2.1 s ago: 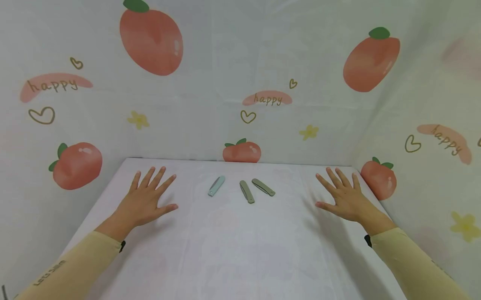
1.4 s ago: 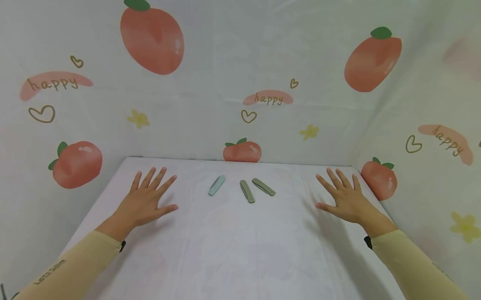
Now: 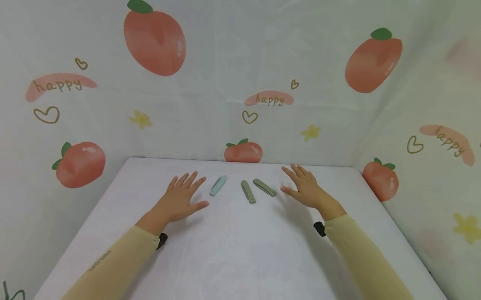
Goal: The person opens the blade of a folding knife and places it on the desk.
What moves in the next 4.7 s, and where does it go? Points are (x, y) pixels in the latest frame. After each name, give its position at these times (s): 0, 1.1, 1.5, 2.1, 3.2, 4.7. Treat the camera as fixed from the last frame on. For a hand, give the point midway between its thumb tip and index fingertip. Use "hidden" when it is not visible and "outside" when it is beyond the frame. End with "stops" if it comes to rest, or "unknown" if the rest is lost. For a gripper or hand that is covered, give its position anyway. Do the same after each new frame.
olive green folding knife: (265, 187) (265, 187) (264, 188) (266, 190) (269, 199) (262, 209)
left hand: (203, 191) (224, 190) (229, 190) (235, 189) (262, 199) (260, 206)

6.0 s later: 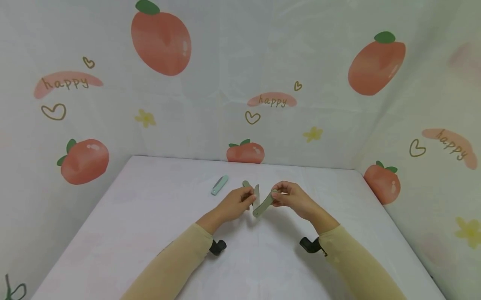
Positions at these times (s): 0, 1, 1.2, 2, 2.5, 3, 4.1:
olive green folding knife: (262, 207) (260, 198) (260, 198) (260, 204) (260, 203) (259, 190) (260, 188)
left hand: (254, 200) (242, 189) (242, 187) (240, 195) (241, 194) (239, 186) (238, 189)
right hand: (270, 195) (277, 195) (276, 194) (274, 197) (275, 196) (279, 189) (279, 191)

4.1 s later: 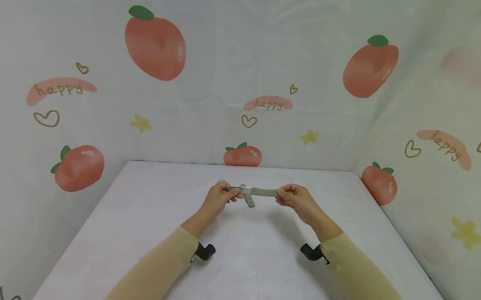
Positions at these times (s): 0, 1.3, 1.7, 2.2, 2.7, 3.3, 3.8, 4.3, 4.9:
olive green folding knife: (257, 192) (257, 206) (264, 206) (271, 211) (280, 218) (282, 217) (282, 216) (276, 219) (276, 219)
left hand: (235, 193) (236, 209) (237, 208) (235, 197) (236, 194) (240, 190) (242, 195) (243, 200) (244, 201)
right hand: (276, 194) (280, 211) (286, 209) (296, 214) (301, 219) (304, 221) (306, 217) (295, 212) (273, 199)

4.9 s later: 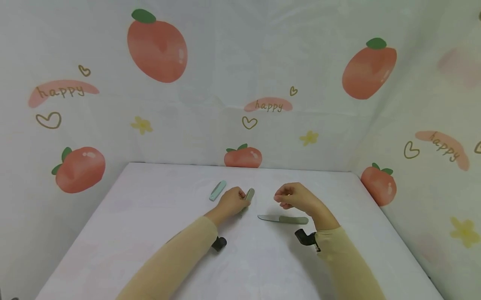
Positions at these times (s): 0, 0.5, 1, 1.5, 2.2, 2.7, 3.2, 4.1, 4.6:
olive green folding knife: (249, 197) (249, 196) (247, 205) (247, 206) (247, 211) (245, 210) (243, 209) (243, 214) (244, 219)
left hand: (245, 202) (246, 200) (247, 203) (245, 205) (244, 207) (239, 203) (231, 196) (228, 200) (229, 206)
right hand: (274, 200) (261, 189) (252, 191) (248, 193) (248, 196) (253, 197) (258, 200) (255, 205) (255, 209)

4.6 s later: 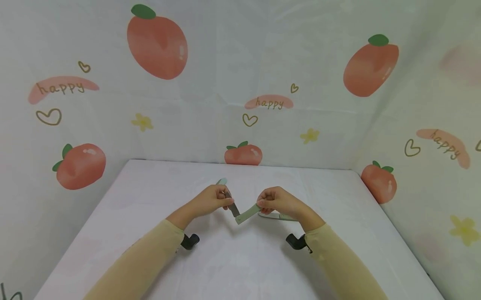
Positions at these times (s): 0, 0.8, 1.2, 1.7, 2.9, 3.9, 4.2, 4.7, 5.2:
olive green folding knife: (244, 217) (245, 197) (245, 188) (244, 191) (244, 217) (246, 227) stops
left hand: (229, 203) (222, 190) (220, 186) (221, 189) (217, 220) (214, 205) (211, 190) (211, 186) (213, 190)
right hand: (255, 206) (262, 193) (263, 188) (263, 191) (264, 218) (266, 227) (269, 229) (273, 230) (273, 225)

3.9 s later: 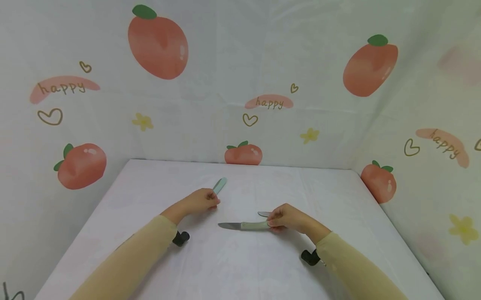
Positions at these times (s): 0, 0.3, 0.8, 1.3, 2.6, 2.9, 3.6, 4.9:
light blue folding knife: (219, 186) (219, 186) (219, 187) (220, 186) (230, 188) (233, 188) (234, 201) (233, 211)
left hand: (215, 204) (211, 190) (212, 186) (214, 189) (223, 193) (228, 194) (233, 204) (227, 208)
right hand: (266, 227) (269, 228) (273, 229) (273, 225) (247, 190) (243, 187) (238, 192) (240, 201)

